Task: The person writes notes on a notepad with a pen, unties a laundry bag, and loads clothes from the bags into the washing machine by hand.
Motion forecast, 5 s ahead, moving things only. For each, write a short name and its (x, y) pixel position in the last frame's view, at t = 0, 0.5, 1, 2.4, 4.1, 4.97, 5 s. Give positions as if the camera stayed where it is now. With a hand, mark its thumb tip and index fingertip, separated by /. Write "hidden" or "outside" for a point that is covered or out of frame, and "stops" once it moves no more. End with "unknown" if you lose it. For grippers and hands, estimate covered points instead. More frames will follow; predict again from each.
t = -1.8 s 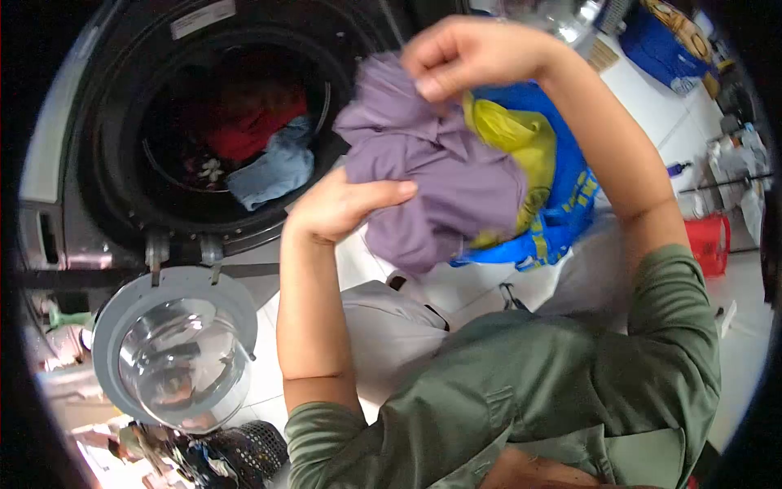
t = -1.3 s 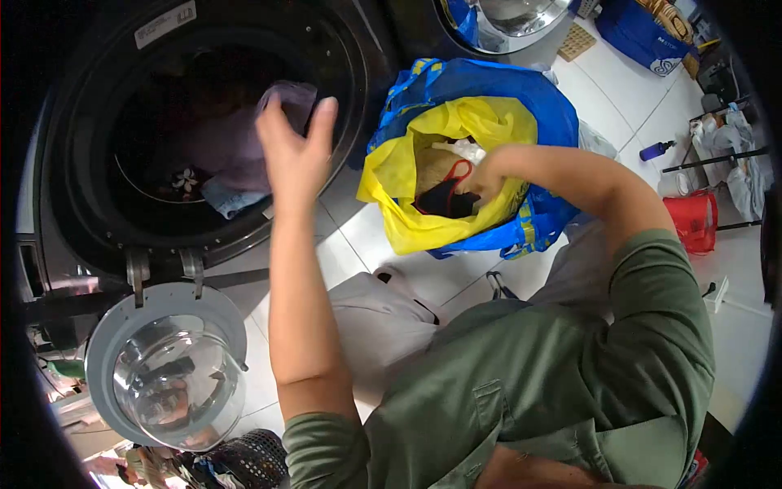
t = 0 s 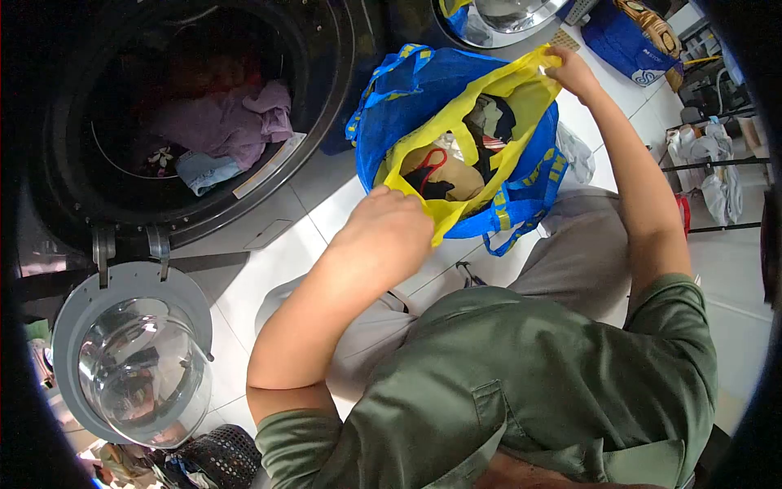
yellow plastic bag: (467, 149) (469, 182) (505, 115) (275, 295) hidden (696, 116) (693, 113)
blue IKEA bag: (452, 141) (452, 141) (475, 195) (530, 123) (530, 123) (654, 156) (658, 156)
left hand: (415, 239)/(411, 235) (477, 119)/(472, 109) (397, 211)/(367, 160) (258, 299)/(253, 273) unknown
right hand: (547, 66)/(544, 51) (440, 142)/(432, 125) outside (336, 129)/(324, 128) unknown

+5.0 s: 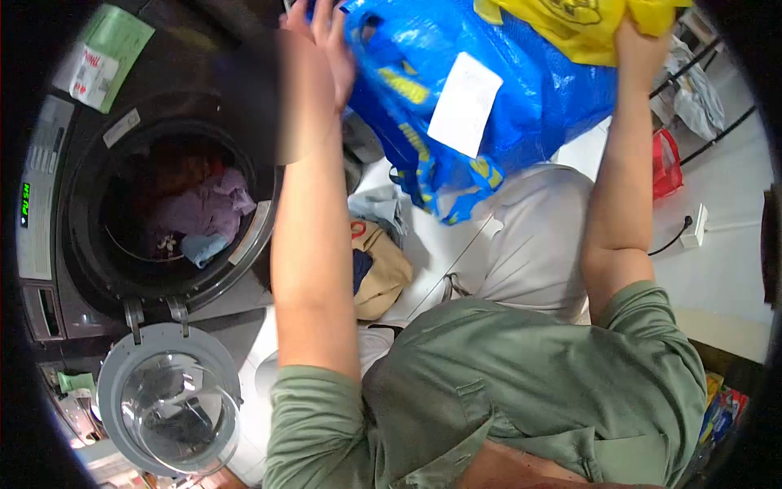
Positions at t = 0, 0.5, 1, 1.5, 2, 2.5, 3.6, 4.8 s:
yellow plastic bag: (580, 24) (579, 35) (488, 61) (526, 64) (517, 100) (505, 88) hidden hidden
blue IKEA bag: (477, 98) (500, 114) (452, 202) (622, 103) (562, 91) (503, 69) (359, 164) (359, 164)
navy garment with red trim: (360, 262) (360, 262) (360, 262) (360, 262) (360, 262) (360, 262) (271, 265) hidden
tan garment: (382, 271) (382, 271) (382, 271) (382, 271) (382, 271) (382, 271) (382, 271) (330, 274)
left hand: (328, 24)/(344, 4) (434, 129)/(440, 134) outside outside outside (300, 117)/(285, 115) (252, 313)/(226, 297) (232, 322)/(224, 312)
right hand: (630, 1)/(663, 3) (647, 24)/(644, 13) outside (522, 9)/outside (591, 130)/(588, 124) (580, 60)/(574, 55) (162, 305)/(164, 297) (292, 266)/(291, 263)

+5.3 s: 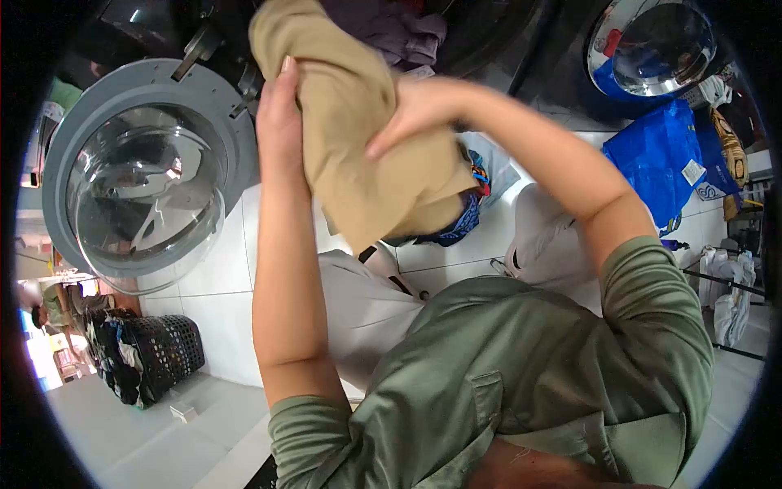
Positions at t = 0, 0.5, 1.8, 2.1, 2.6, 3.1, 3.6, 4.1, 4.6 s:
navy garment with gray stripe: hidden hidden (426, 186) (427, 187) (417, 104) (379, 56) (347, 31) hidden hidden
red and black garment: (480, 177) (480, 177) (480, 177) (480, 177) (480, 177) (480, 177) (480, 177) (471, 184) (378, 126)
left hand: (297, 65)/(309, 61) (250, 112)/(254, 111) (279, 114)/(277, 118) (318, 122)/(312, 117) (342, 112)/(341, 112) (338, 93)/(341, 81) (260, 121)/(260, 123) (295, 124)/(290, 123) (359, 108)/(362, 98)
right hand: (374, 149)/(354, 109) (354, 50)/(352, 38) (391, 125)/(394, 107) (427, 160)/(428, 151) outside (376, 18)/outside (387, 78)/(376, 59) (471, 170)/(471, 164) (371, 99)/(351, 67)

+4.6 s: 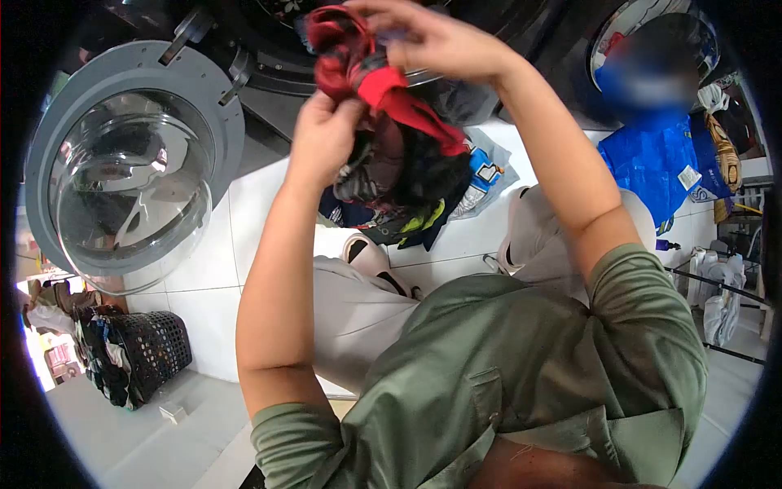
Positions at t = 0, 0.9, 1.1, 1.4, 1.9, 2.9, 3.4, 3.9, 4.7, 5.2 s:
red and black garment: (385, 116) (326, 89) (314, 143) hidden hidden hidden hidden hidden hidden hidden
dark gray garment with neon trim: (418, 218) (418, 218) (418, 218) (418, 218) (416, 192) hidden hidden hidden hidden hidden
dark green garment with gray stripes: hidden hidden hidden hidden hidden (398, 180) (341, 153) (306, 154) (350, 168) hidden
left hand: (362, 96)/(366, 85) (327, 86)/(313, 68) (290, 84)/(296, 93) (254, 96)/(257, 98) (278, 105)/(274, 107) (247, 92)/(253, 92) (357, 154)/(325, 102) (223, 73)/(281, 75) (336, 147)/(336, 116) (223, 111)/(210, 97)
right hand: (379, 86)/(357, 52) (321, 97)/(278, 42) (361, 222)/(345, 195) outside (433, 191)/(435, 186) outside/(363, 1) (341, 115)/(357, 118) (344, 172)/(314, 94) (353, 156)/(336, 152) outside

